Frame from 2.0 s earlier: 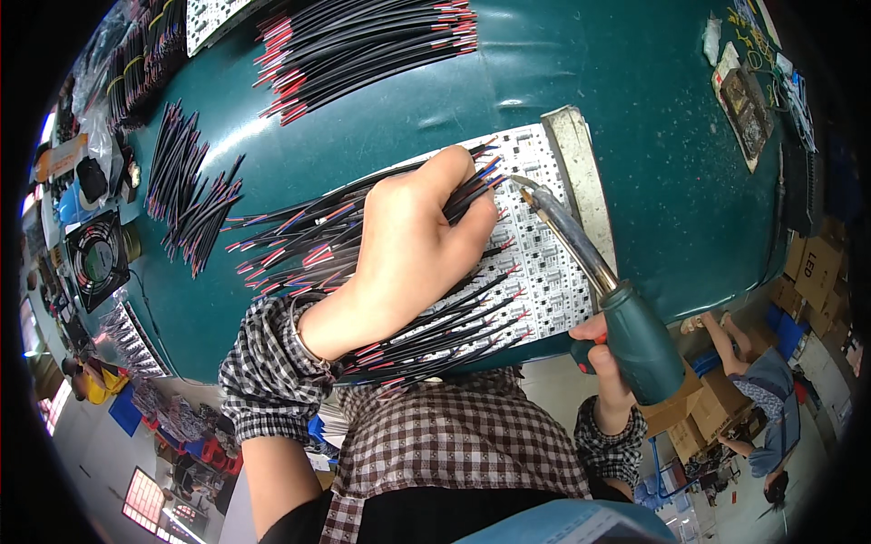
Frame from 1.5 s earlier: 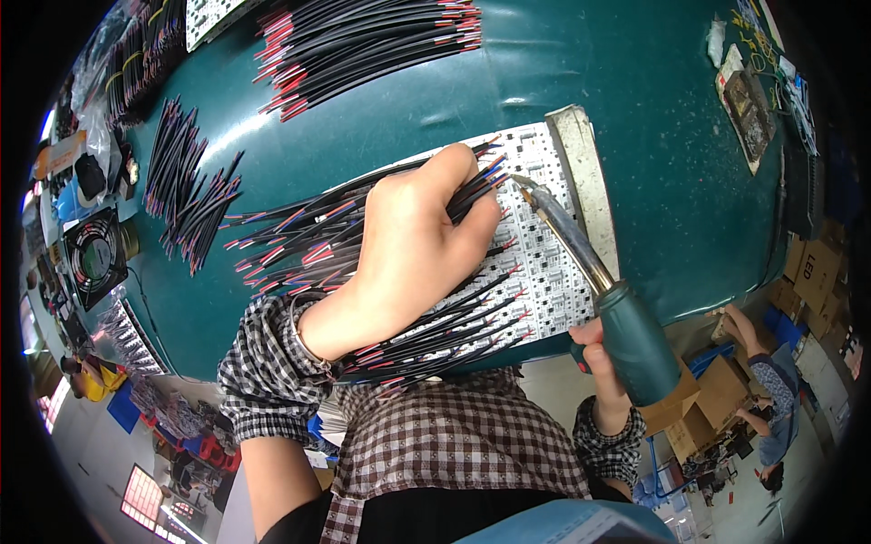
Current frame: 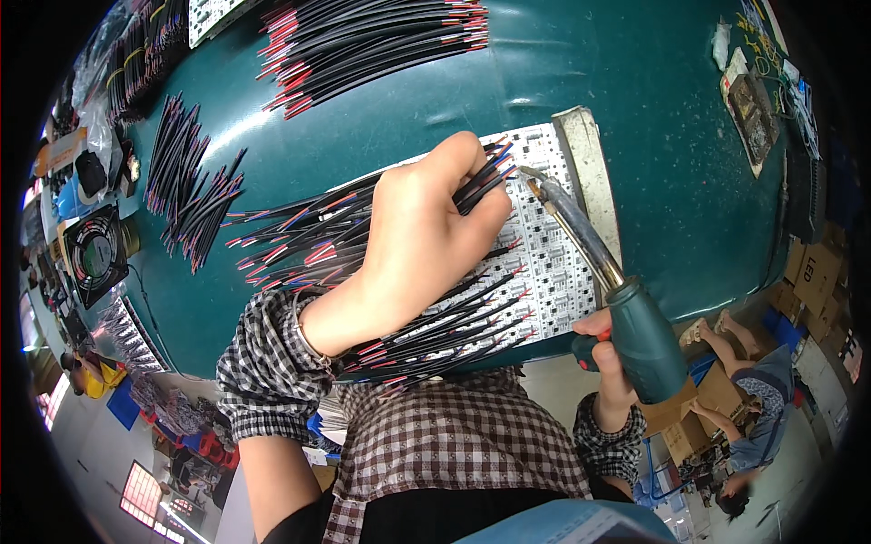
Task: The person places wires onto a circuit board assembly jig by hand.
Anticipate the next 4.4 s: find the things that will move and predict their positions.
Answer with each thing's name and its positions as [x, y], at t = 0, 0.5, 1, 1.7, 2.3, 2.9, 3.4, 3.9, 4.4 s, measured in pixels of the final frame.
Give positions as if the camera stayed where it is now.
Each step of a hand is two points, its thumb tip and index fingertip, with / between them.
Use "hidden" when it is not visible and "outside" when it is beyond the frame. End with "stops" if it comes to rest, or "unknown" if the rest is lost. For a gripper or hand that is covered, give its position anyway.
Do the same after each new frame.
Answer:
green soldering gun: [634, 311] [631, 310] [635, 319] [640, 317] [623, 303] [620, 302] [635, 306] [666, 320] [642, 336]
bunch of black wires: [478, 184] [478, 183] [478, 180] [460, 171] [468, 174] [472, 174] [475, 174] [338, 217] [469, 205]
left hand: [491, 197]/[476, 192] [493, 189]/[477, 191] [493, 193]/[474, 189] [484, 187]/[460, 183] [492, 175]/[463, 180] unknown
right hand: [574, 353]/[608, 293] [568, 349]/[602, 292] [570, 352]/[608, 292] [581, 351]/[601, 299] [560, 341]/[595, 286] [559, 338]/[586, 293] [586, 339]/[589, 312] [641, 361]/[637, 286] [611, 370]/[604, 318]

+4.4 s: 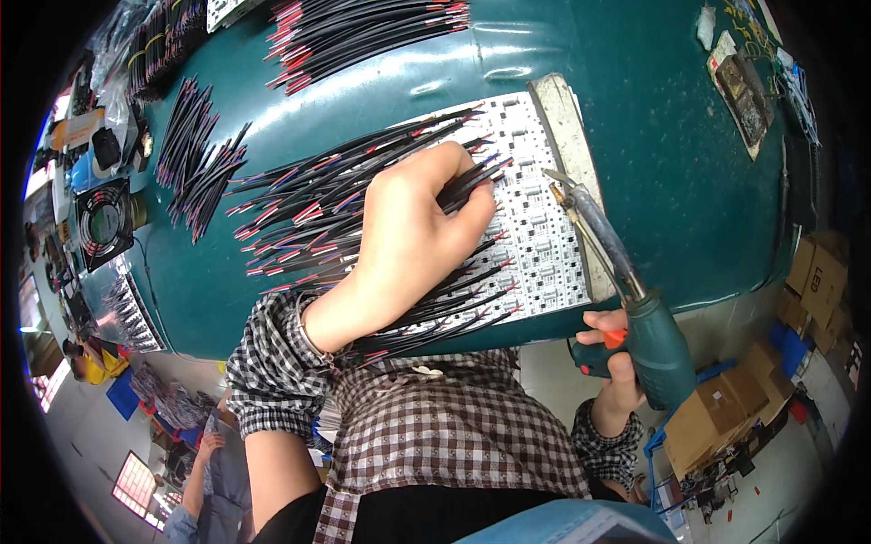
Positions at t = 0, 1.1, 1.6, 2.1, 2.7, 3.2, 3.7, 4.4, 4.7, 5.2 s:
green soldering gun: [648, 322] [621, 310] [624, 315] [624, 310] [621, 308] [621, 317] [642, 318] [633, 339] [619, 332] [615, 325]
bunch of black wires: [463, 186] [471, 186] [470, 186] [471, 182] [474, 179] [476, 178] [450, 161] [466, 214] stops
left hand: [478, 192]/[461, 189] [481, 193]/[464, 190] [480, 191]/[464, 188] [484, 183]/[469, 180] [487, 185]/[474, 181] [488, 184]/[474, 182] [447, 191]/[440, 173] [481, 213]/[464, 212] [481, 216]/[464, 216] [482, 220]/[468, 219]
right hand: [617, 359]/[607, 307] [560, 350]/[591, 302] [557, 354]/[586, 305] [574, 347]/[597, 294] [563, 345]/[577, 317] [556, 349]/[586, 304] [587, 358]/[605, 300] [586, 371]/[604, 316] [561, 363]/[590, 316] [560, 360]/[588, 312]

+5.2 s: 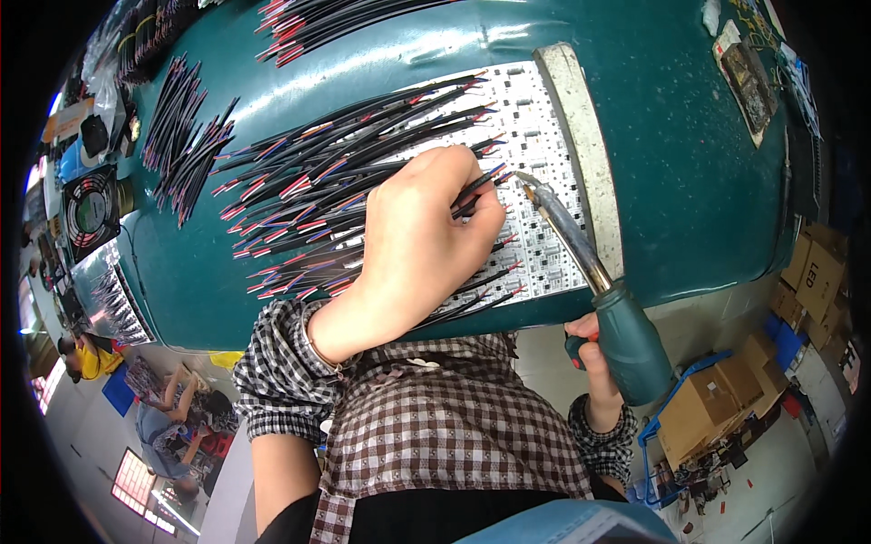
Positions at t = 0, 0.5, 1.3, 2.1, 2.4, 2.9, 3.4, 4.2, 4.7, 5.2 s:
green soldering gun: [621, 311] [613, 318] [630, 315] [622, 311] [616, 314] [630, 316] [622, 309] [658, 325] [644, 333] [627, 336]
bunch of black wires: [470, 192] [469, 193] [478, 189] [480, 182] [481, 180] [478, 180] [478, 180] [411, 220] [467, 226] [474, 225]
left hand: [482, 195]/[467, 193] [482, 195]/[467, 193] [490, 183]/[472, 186] [492, 185]/[476, 185] [492, 184]/[474, 183] [491, 184]/[474, 179] [491, 183]/[475, 179] [435, 218]/[458, 191] [490, 216]/[488, 210] [491, 216]/[482, 213]
right hand: [563, 348]/[592, 297] [554, 350]/[592, 301] [571, 349]/[592, 302] [565, 344]/[586, 305] [558, 344]/[580, 310] [578, 344]/[586, 316] [562, 340]/[590, 296] [618, 359]/[611, 326] [603, 370]/[609, 319] [576, 367]/[590, 332]

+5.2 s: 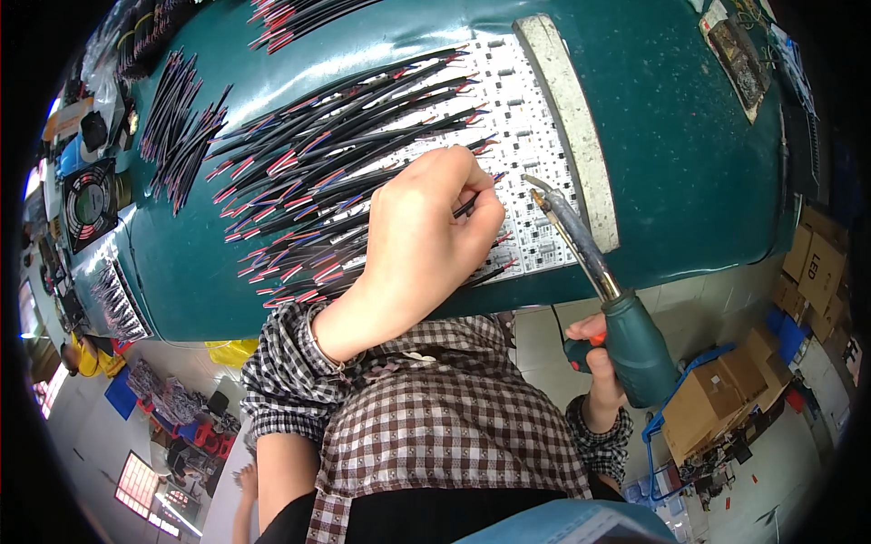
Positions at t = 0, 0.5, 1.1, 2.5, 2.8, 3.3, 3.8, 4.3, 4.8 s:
green soldering gun: [629, 320] [621, 319] [669, 251] [707, 266] [684, 310] [636, 324] [623, 316] [620, 322] [632, 318]
bunch of black wires: [465, 205] [469, 206] [474, 280] [462, 265] [474, 207] stops
left hand: [483, 196]/[473, 192] [484, 195]/[475, 191] [523, 265]/[524, 242] [507, 244]/[506, 236] [493, 193]/[485, 189] stops
right hand: [576, 354]/[590, 318] [567, 354]/[583, 315] [585, 287]/[617, 231] [640, 281]/[655, 238] [650, 361]/[639, 289] [585, 361]/[603, 306] [571, 351]/[594, 300] [569, 354]/[599, 299] [585, 356]/[610, 286]

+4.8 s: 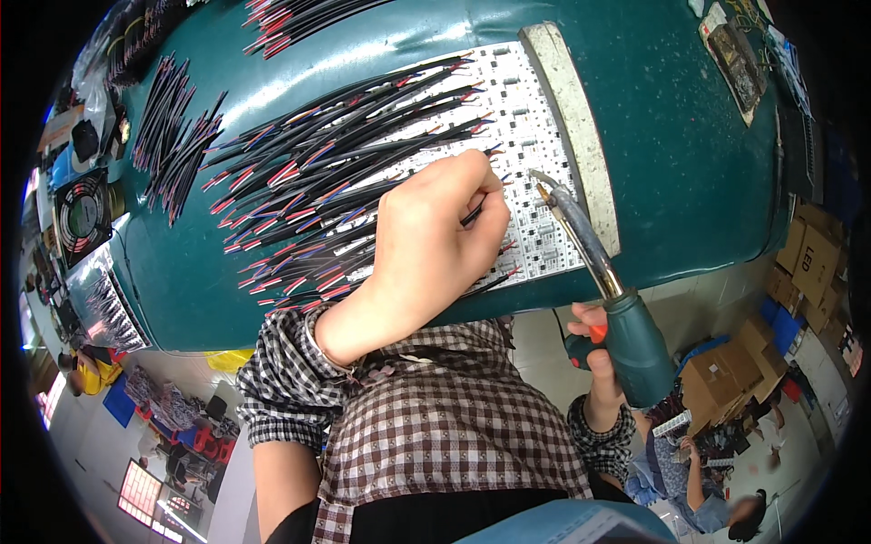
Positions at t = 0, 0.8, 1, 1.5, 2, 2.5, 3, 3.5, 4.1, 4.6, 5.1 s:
green soldering gun: [629, 321] [623, 314] [621, 313] [613, 313] [623, 321] [677, 312] [697, 307] [704, 300] [708, 301] [704, 297] [702, 297]
bunch of black wires: [472, 215] [476, 211] [478, 211] [479, 211] [479, 211] [453, 224] hidden hidden hidden hidden hidden
bunch of black wires: hidden hidden hidden hidden hidden hidden [138, 135] [175, 140] [167, 128] [136, 202] [148, 157]
left hand: [492, 198]/[485, 195] [495, 194]/[483, 199] [490, 193]/[488, 195] [496, 195]/[483, 199] [495, 196]/[483, 200] [404, 265]/[422, 233] [288, 58]/[293, 32] [180, 142]/[174, 112] [161, 118]/[157, 103] [100, 180]/[98, 180] [140, 140]/[99, 137]
right hand: [582, 359]/[607, 288] [571, 354]/[593, 294] [569, 350]/[589, 296] [558, 348]/[587, 297] [568, 356]/[598, 296] [653, 358]/[627, 305] [679, 352]/[671, 284] [693, 347]/[681, 277] [693, 338]/[678, 268] [687, 335]/[674, 264] [686, 336]/[673, 264]

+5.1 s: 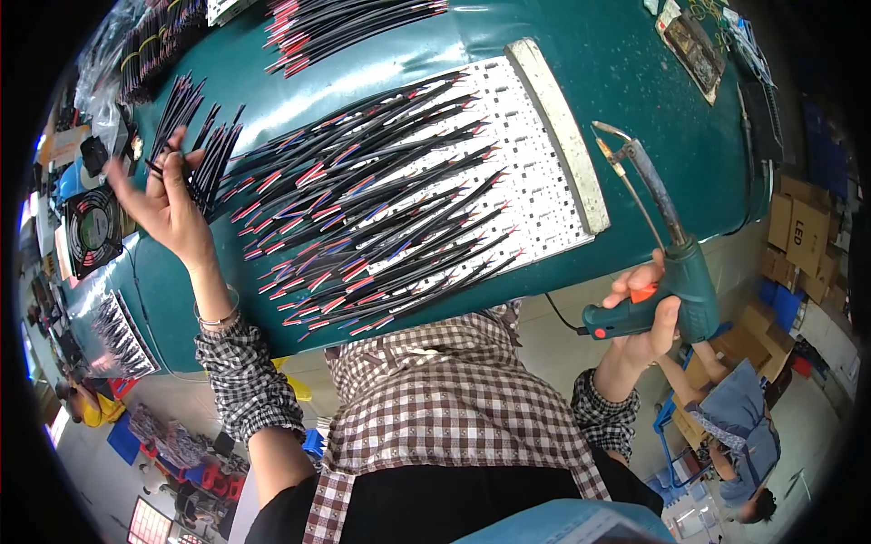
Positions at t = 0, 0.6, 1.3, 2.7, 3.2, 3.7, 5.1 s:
green soldering gun: [685, 268] [682, 271] [678, 281] [613, 306] [609, 310] [623, 306] [614, 302]
bunch of black wires: [170, 177] [191, 167] [400, 271] [483, 200] [482, 200] [484, 200] [480, 194]
left hand: [162, 161]/[121, 156] [170, 141]/[172, 121] [445, 275]/[431, 275] [484, 209]/[467, 218] [488, 212]/[472, 219] [488, 213]/[472, 220] [488, 204]/[475, 207]
right hand: [674, 305]/[654, 243] [671, 305]/[651, 247] [668, 322]/[646, 262] [572, 344]/[587, 297] [561, 346]/[583, 300] [583, 343]/[595, 293] [572, 340]/[587, 294]

